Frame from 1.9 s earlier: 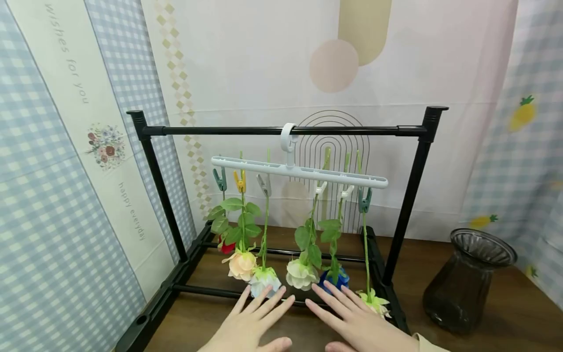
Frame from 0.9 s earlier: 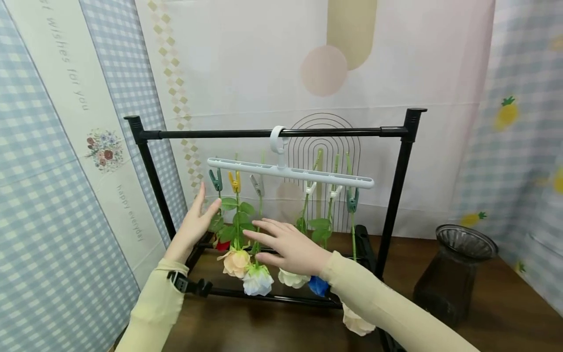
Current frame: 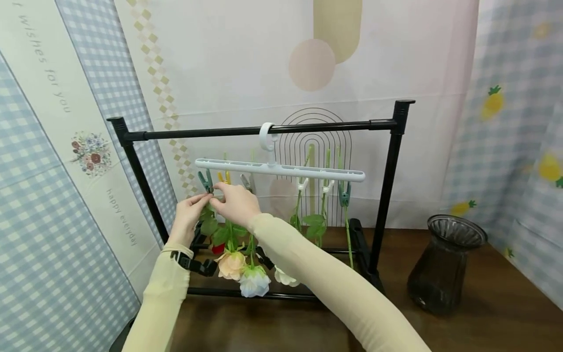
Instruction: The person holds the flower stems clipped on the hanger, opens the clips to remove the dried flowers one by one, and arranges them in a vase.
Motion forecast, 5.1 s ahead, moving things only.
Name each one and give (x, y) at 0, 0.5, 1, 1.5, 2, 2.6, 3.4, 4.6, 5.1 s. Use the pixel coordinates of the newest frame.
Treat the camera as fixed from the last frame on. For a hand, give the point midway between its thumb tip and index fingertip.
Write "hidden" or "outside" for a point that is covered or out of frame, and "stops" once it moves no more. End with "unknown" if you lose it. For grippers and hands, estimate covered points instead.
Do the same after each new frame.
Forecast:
red rose: (217, 244) (224, 248) (227, 250) (225, 253) (212, 252) (192, 258) (217, 256) (267, 239) (350, 175)
left hand: (213, 194) (214, 202) (216, 205) (216, 207) (205, 204) (198, 207) (273, 234) (328, 250) (358, 264)
right hand: (214, 193) (211, 196) (209, 192) (208, 191) (206, 188) (217, 192) (282, 237) (338, 244) (399, 207)

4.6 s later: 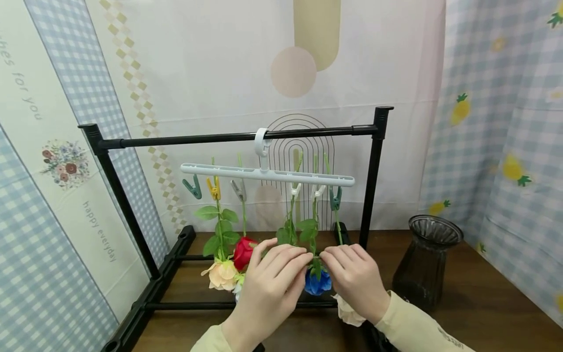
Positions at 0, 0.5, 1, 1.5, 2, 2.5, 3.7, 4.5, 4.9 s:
red rose: (246, 253) (335, 182) (452, 154) (435, 172) (431, 179) (438, 181) (412, 191) (420, 224) (415, 224)
left hand: (313, 263) (344, 278) (384, 263) (407, 249) (416, 244) (424, 252) (424, 260) (423, 260) (419, 260)
right hand: (324, 255) (386, 215) (443, 199) (438, 213) (434, 221) (433, 222) (424, 232) (429, 230) (423, 226)

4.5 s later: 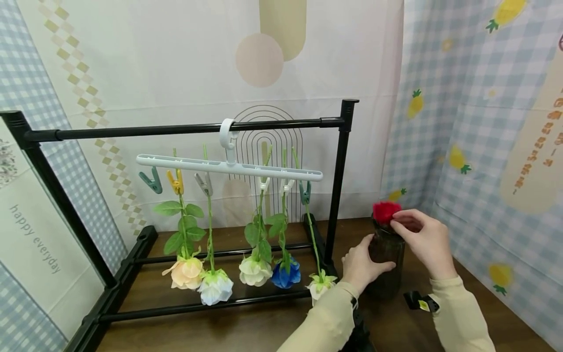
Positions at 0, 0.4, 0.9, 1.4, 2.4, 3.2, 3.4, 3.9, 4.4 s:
peach rose: (186, 261) (186, 261) (186, 261) (186, 261) (186, 261) (197, 246) (195, 249) (205, 267) (210, 271)
left hand: (387, 247) (384, 247) (365, 241) (298, 218) (176, 196) (196, 194) (194, 197) (190, 206) (193, 209)
right hand: (393, 219) (388, 216) (367, 216) (321, 224) (205, 201) (202, 202) (199, 202) (182, 191) (186, 194)

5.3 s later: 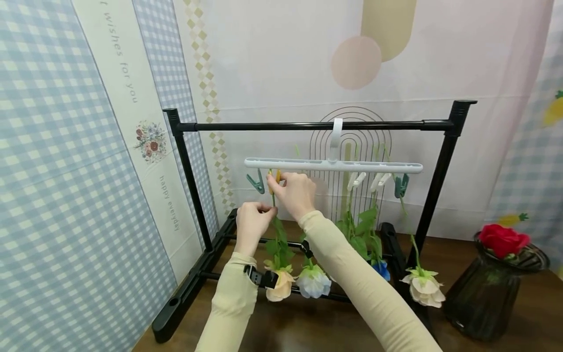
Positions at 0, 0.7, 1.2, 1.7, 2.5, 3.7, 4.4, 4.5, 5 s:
peach rose: (280, 267) (285, 290) (282, 297) (296, 305) (331, 325) (463, 205) outside outside outside
left hand: (278, 209) (276, 227) (276, 231) (303, 235) (351, 253) (367, 232) (444, 250) (451, 253) (470, 263)
right hand: (278, 183) (279, 182) (288, 187) (307, 229) (355, 249) (501, 193) (542, 197) (538, 202) (534, 224)

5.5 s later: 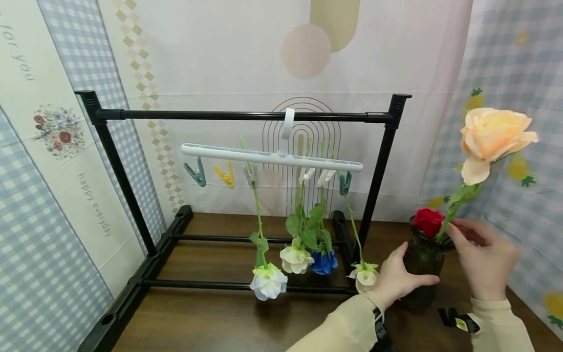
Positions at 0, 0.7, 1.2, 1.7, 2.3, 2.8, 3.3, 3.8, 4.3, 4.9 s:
peach rose: (485, 155) (444, 163) (432, 179) (419, 201) stops
left hand: (423, 256) (419, 257) (419, 258) (418, 259) (411, 255) (363, 232) (278, 196) (246, 198) (258, 206) (264, 214)
right hand: (451, 222) (434, 224) (440, 221) (465, 216) (437, 220) (370, 207) (298, 196) (261, 187) (250, 181) (256, 184)

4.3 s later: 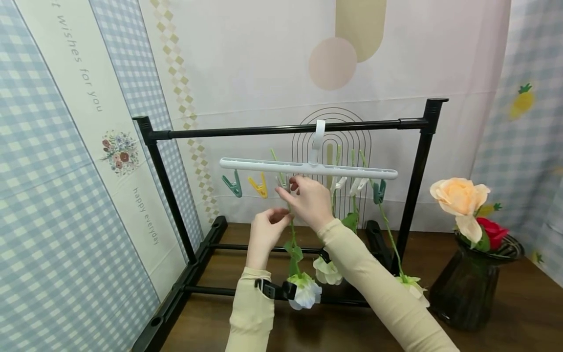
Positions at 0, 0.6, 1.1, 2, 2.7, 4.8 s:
pale blue rose: (300, 275) (302, 279) (301, 283) (302, 295) (312, 313) (481, 197)
gray clip: (284, 184) (292, 186) (296, 189) (292, 192) stops
left hand: (294, 212) (300, 220) (297, 225) (300, 236) (314, 251) (362, 262)
right hand: (285, 188) (291, 191) (294, 193) (315, 215) (311, 247) (399, 214)

